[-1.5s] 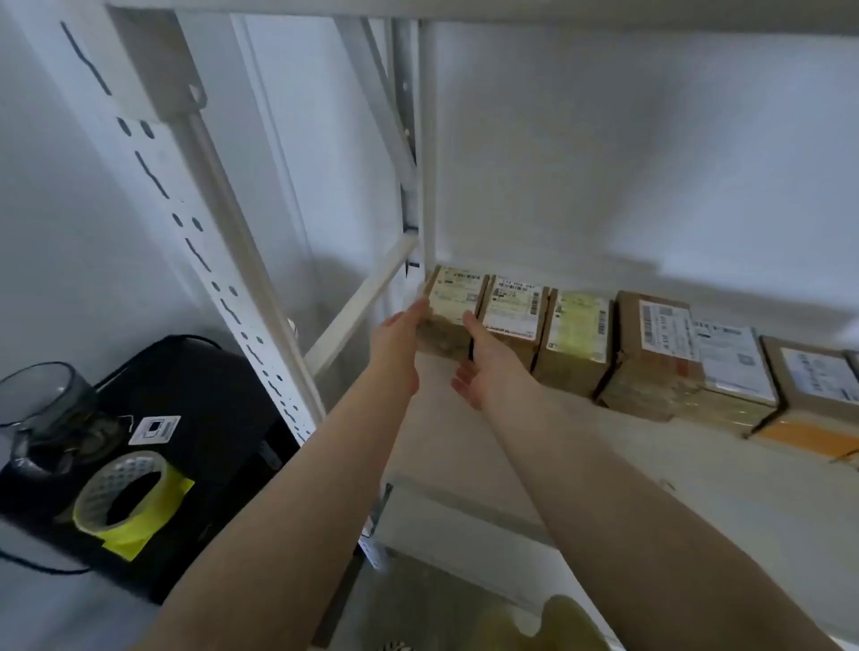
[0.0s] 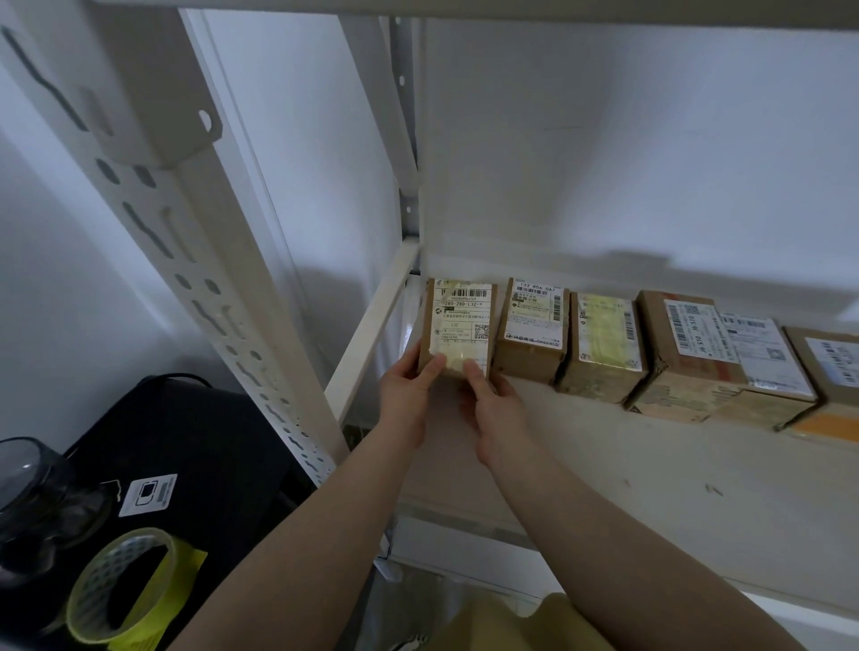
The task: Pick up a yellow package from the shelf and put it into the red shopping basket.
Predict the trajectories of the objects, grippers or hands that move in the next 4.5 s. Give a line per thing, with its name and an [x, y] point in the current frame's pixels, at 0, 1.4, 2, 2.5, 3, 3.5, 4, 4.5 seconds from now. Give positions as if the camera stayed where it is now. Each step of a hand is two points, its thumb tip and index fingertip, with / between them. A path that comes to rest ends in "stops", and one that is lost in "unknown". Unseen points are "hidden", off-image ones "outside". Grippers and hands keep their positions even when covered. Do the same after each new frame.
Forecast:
left hand: [445, 361]/[435, 336] [449, 333]/[442, 325] [452, 327]/[442, 326] [472, 313]/[409, 312] [522, 321]/[431, 290] [520, 355]/[433, 327] [510, 373]/[491, 377] [523, 367]/[500, 371]
right hand: [465, 363]/[470, 362] [465, 329]/[464, 360] [464, 323]/[466, 358] [529, 330]/[518, 368] [538, 324]/[519, 366] [532, 364]/[528, 387] [533, 379]/[546, 387] [551, 373]/[559, 391]

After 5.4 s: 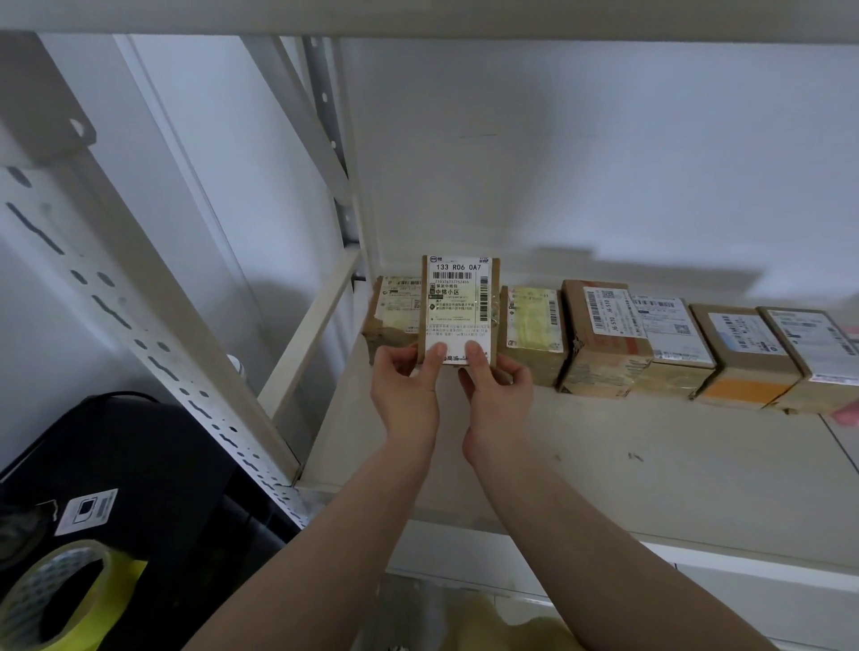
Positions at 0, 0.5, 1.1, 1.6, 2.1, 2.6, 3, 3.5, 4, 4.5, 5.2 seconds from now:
left hand: [437, 346]/[419, 354] [445, 332]/[431, 343] [407, 317]/[368, 326] [404, 321]/[370, 328] [409, 318]/[372, 331] [456, 302]/[388, 290] [524, 324]/[456, 289] [522, 359]/[496, 341] [516, 371]/[492, 346] [518, 361]/[494, 339] [531, 364]/[497, 340]
right hand: [471, 345]/[490, 355] [471, 332]/[491, 353] [462, 325]/[472, 364] [447, 320]/[466, 364] [450, 328]/[461, 362] [524, 330]/[523, 370] [527, 328]/[516, 363] [532, 365]/[526, 372] [528, 375]/[540, 377] [529, 368]/[555, 361] [538, 371]/[561, 364]

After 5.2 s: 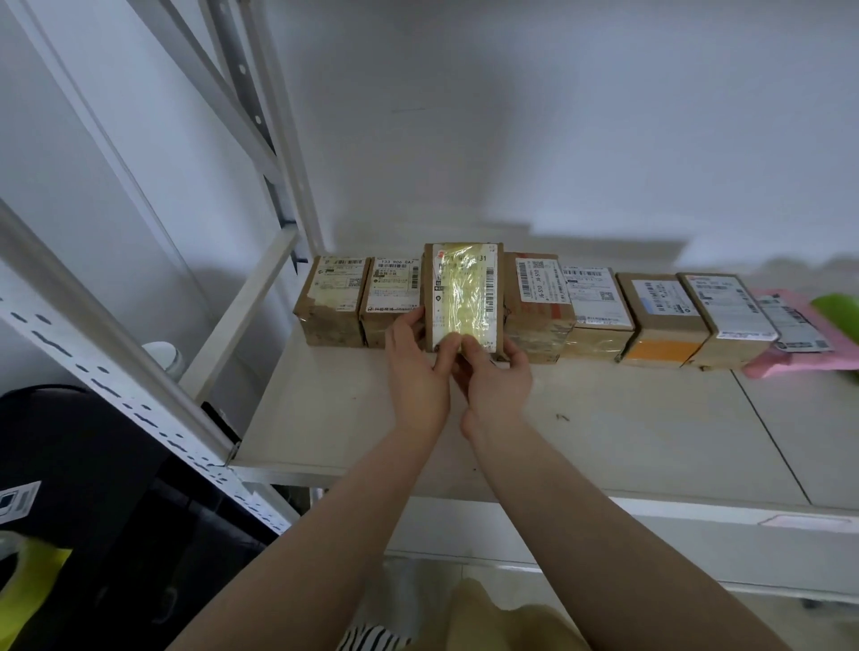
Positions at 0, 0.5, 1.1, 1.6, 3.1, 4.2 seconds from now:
package with yellow tape over its label: [463, 298] [497, 388] outside outside outside outside
left hand: [456, 333]/[425, 311] [486, 418]/[463, 366] outside outside outside outside
right hand: [463, 339]/[489, 333] [511, 433]/[537, 429] outside outside outside outside

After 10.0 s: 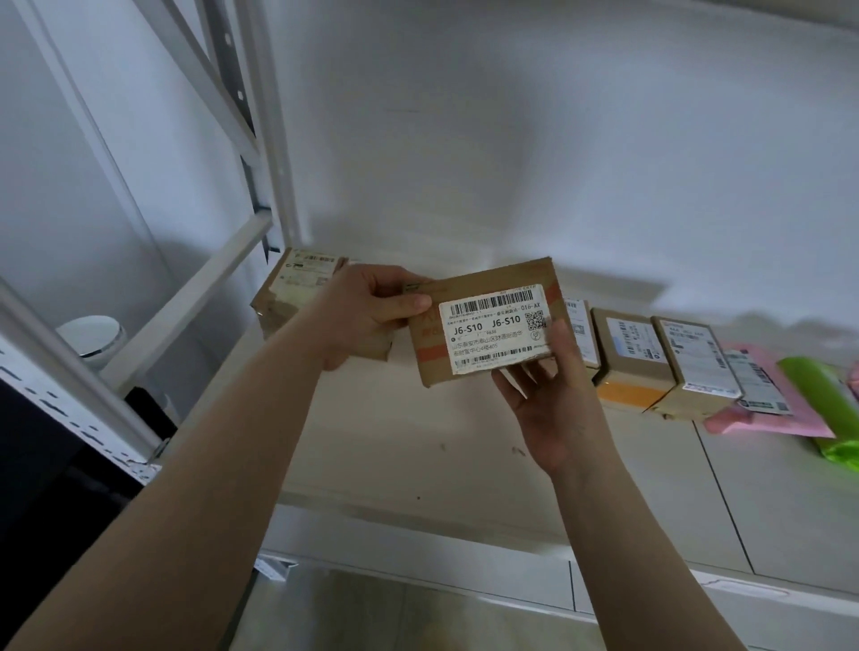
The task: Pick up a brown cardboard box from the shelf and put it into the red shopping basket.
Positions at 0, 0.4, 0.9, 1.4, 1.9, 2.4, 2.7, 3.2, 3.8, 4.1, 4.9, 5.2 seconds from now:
larger cardboard box with red stripe: [486, 321] [460, 320] [430, 309] stops
cardboard box with white QR label: [581, 336] [581, 336] [581, 336] [581, 336] [581, 336] [558, 332] [548, 325] [544, 318] [553, 318] [542, 310] [489, 325] [490, 325]
left hand: [427, 303]/[438, 287] [427, 313]/[404, 307] [409, 302]/[376, 297] [403, 301]/[376, 297] [513, 301]/[491, 281] [566, 336]/[547, 340] [546, 344]/[537, 338] [534, 348]/[521, 313] [539, 349]/[527, 305] [536, 318]/[513, 302] [472, 319]/[436, 275] [477, 313]/[439, 272]
right hand: [542, 327]/[526, 318] [475, 315]/[473, 312] [453, 303]/[442, 298] [445, 298]/[438, 294] [535, 346]/[516, 365] [577, 349]/[564, 363] [557, 354]/[546, 355] [560, 349]/[544, 345] [566, 350]/[550, 339] [558, 332]/[544, 332] [513, 313]/[505, 352] [526, 316]/[510, 352]

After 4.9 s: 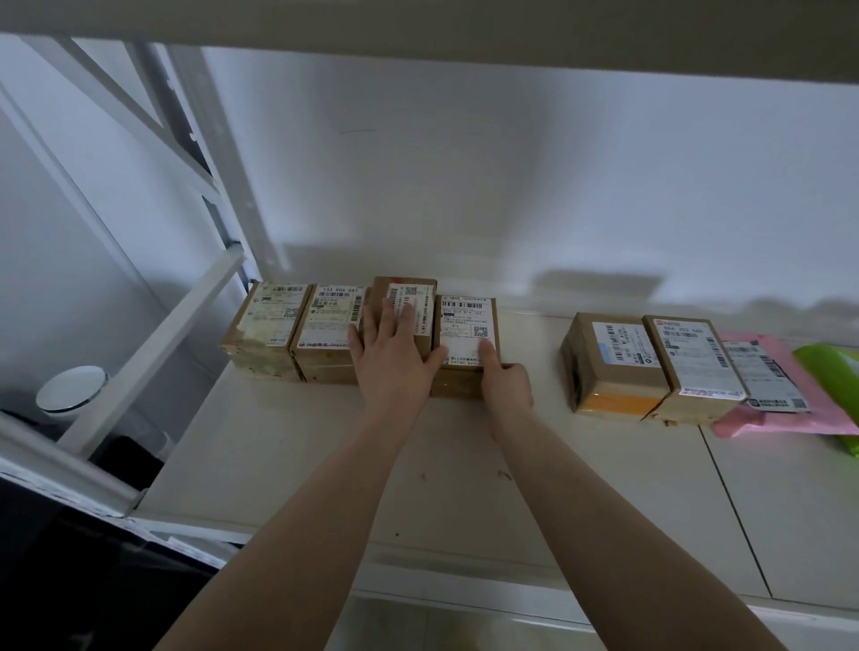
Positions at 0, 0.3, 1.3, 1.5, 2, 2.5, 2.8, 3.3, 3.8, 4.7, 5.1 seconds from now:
brown cardboard box with orange tape: [616, 361] [616, 361] [616, 355] [603, 354] [585, 347] [589, 367] [584, 381] [645, 522] outside hidden hidden
left hand: [443, 340]/[404, 297] [447, 334]/[406, 294] [620, 363]/[603, 355] [602, 369]/[584, 359] [571, 363]/[562, 347] [562, 357]/[575, 347] [555, 352]/[542, 351] [613, 490]/[593, 441] outside unknown
right hand: [485, 331]/[487, 368] [498, 334]/[492, 368] [633, 373]/[619, 399] [618, 384]/[614, 396] [596, 370]/[594, 382] [636, 361]/[622, 366] [629, 392]/[609, 388] [705, 585]/[668, 560] outside unknown

